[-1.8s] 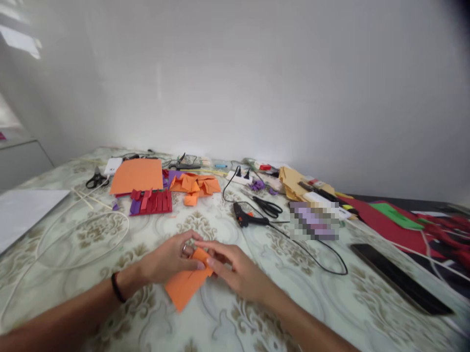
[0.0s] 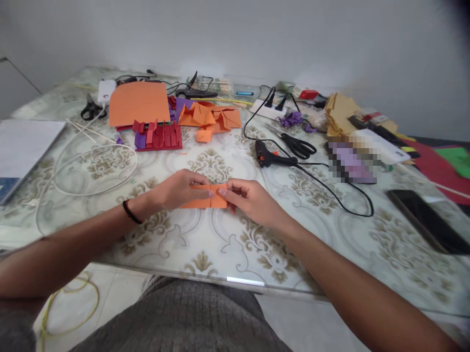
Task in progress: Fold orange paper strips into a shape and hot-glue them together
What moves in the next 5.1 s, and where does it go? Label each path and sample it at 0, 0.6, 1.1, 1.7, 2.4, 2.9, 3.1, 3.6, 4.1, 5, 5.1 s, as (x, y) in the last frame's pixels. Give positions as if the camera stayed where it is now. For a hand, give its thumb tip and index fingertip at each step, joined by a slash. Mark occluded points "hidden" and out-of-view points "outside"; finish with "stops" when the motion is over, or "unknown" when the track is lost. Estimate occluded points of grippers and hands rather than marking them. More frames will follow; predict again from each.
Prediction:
folded orange paper strip: (207, 198) (203, 204) (206, 201) (205, 204) (207, 205) (206, 209) (206, 214) (205, 206) (201, 199) (199, 217) (200, 217)
left hand: (214, 192)/(205, 200) (213, 192)/(205, 199) (215, 185)/(201, 195) (215, 190)/(202, 201) (217, 194)/(195, 199) (219, 201)/(196, 202) (217, 205)/(194, 203) (216, 197)/(190, 196) (216, 190)/(188, 190) (219, 201)/(199, 207) (220, 202)/(198, 207)
right hand: (216, 191)/(227, 204) (217, 188)/(222, 203) (217, 190)/(221, 203) (218, 189)/(221, 199) (218, 188)/(222, 196) (216, 192)/(223, 201) (219, 191)/(223, 200) (218, 189)/(224, 200) (219, 187)/(222, 196) (220, 199)/(225, 203) (220, 201)/(226, 204)

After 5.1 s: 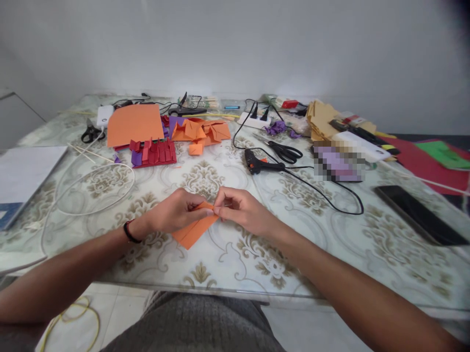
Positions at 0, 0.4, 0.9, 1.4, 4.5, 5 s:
folded orange paper strip: (195, 228) (191, 223) (194, 215) (222, 231) (203, 224) (205, 225)
left hand: (213, 211)/(193, 218) (208, 206)/(193, 217) (208, 199)/(197, 209) (212, 211)/(201, 220) (208, 202)/(206, 206) (209, 202)/(207, 206)

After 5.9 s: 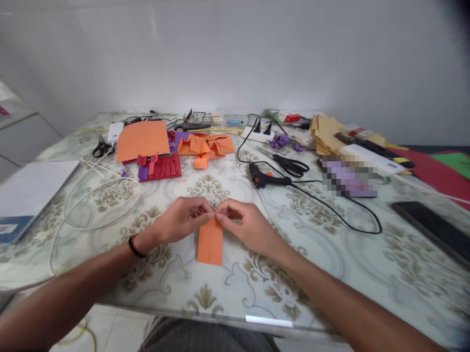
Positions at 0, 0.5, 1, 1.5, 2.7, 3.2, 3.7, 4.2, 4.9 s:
folded orange paper strip: (211, 241) (205, 247) (200, 249) (209, 251) (212, 238) (213, 239) (211, 223) (213, 231) (214, 232)
left hand: (213, 215)/(210, 220) (208, 223)/(208, 226) (205, 224)/(207, 226) (209, 224)/(207, 227) (213, 219)/(208, 222) (214, 224)/(210, 228) (211, 213)/(208, 217) (215, 227)/(205, 233) (217, 228)/(207, 235)
right hand: (216, 215)/(216, 219) (215, 224)/(217, 225) (218, 228)/(222, 227) (220, 227)/(223, 223) (224, 214)/(227, 218) (221, 213)/(218, 210) (215, 243)/(202, 243) (216, 232)/(226, 240) (214, 232)/(217, 216)

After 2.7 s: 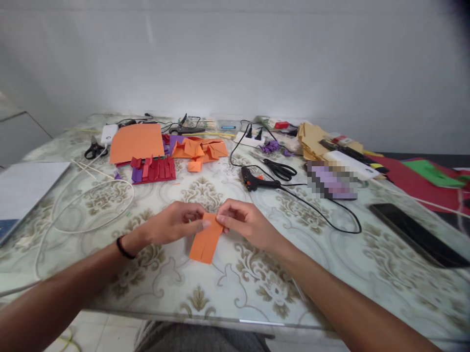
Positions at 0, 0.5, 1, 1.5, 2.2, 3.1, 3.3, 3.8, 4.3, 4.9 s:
folded orange paper strip: (206, 240) (207, 241) (205, 226) (207, 233) (208, 234) (210, 233) (210, 233) (210, 231) (206, 223) (206, 222)
left hand: (207, 221)/(202, 225) (208, 227)/(204, 231) (205, 215)/(202, 219) (208, 230)/(199, 235) (211, 230)/(201, 238) (213, 228)/(200, 241) (213, 224)/(200, 239) (210, 223)/(192, 234) (206, 215)/(195, 230) (209, 223)/(201, 231)
right hand: (217, 216)/(221, 220) (215, 216)/(211, 212) (208, 245)/(196, 245) (209, 235)/(219, 242) (207, 234)/(210, 218) (210, 223)/(229, 234) (210, 221)/(228, 233) (215, 216)/(222, 232) (212, 218)/(222, 238) (211, 220)/(219, 233)

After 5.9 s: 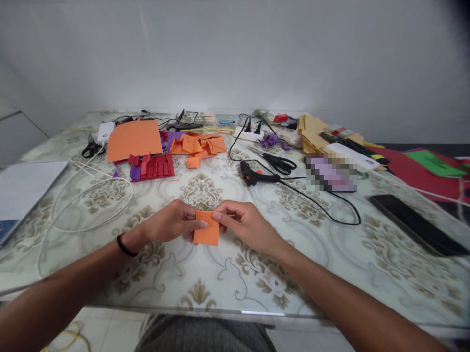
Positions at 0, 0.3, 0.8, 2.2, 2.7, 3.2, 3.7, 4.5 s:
folded orange paper strip: (207, 228) (206, 231) (211, 245) (205, 240) (214, 233) (206, 237) stops
left hand: (207, 225)/(199, 236) (206, 228)/(199, 237) (213, 233)/(199, 246) (203, 227)/(201, 228) (202, 218)/(196, 217) (204, 222)/(203, 226) stops
right hand: (212, 215)/(214, 222) (212, 215)/(213, 220) (212, 229)/(213, 229) (209, 227)/(212, 233) (216, 218)/(223, 224) (209, 224)/(212, 226) (217, 229)/(216, 227) (210, 226)/(213, 226)

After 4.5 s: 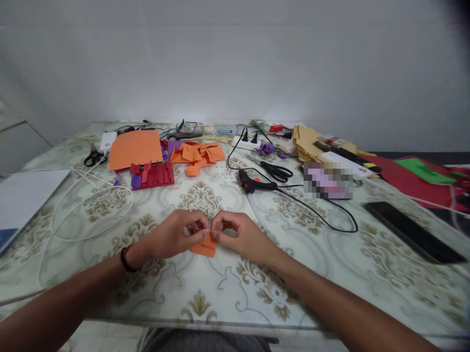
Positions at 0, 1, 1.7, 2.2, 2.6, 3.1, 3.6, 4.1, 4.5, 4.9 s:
folded orange paper strip: (203, 244) (209, 245) (205, 226) (204, 235) (202, 242) (197, 242) (201, 232) (200, 243) (205, 242) (207, 230)
left hand: (203, 233)/(204, 236) (195, 235)/(196, 238) (204, 226)/(195, 231) (205, 230)/(196, 238) (207, 232)/(197, 243) (205, 230)/(194, 243) (204, 222)/(204, 227) (201, 233)/(201, 235) (196, 231)/(199, 233) (202, 221)/(199, 224)
right hand: (210, 235)/(213, 235) (215, 236)/(217, 237) (214, 228)/(221, 226) (211, 229)/(213, 231) (210, 234)/(212, 234) (213, 237)/(217, 235) (210, 233)/(219, 237) (208, 235)/(211, 239) (213, 233)/(216, 238) (216, 221)/(218, 228)

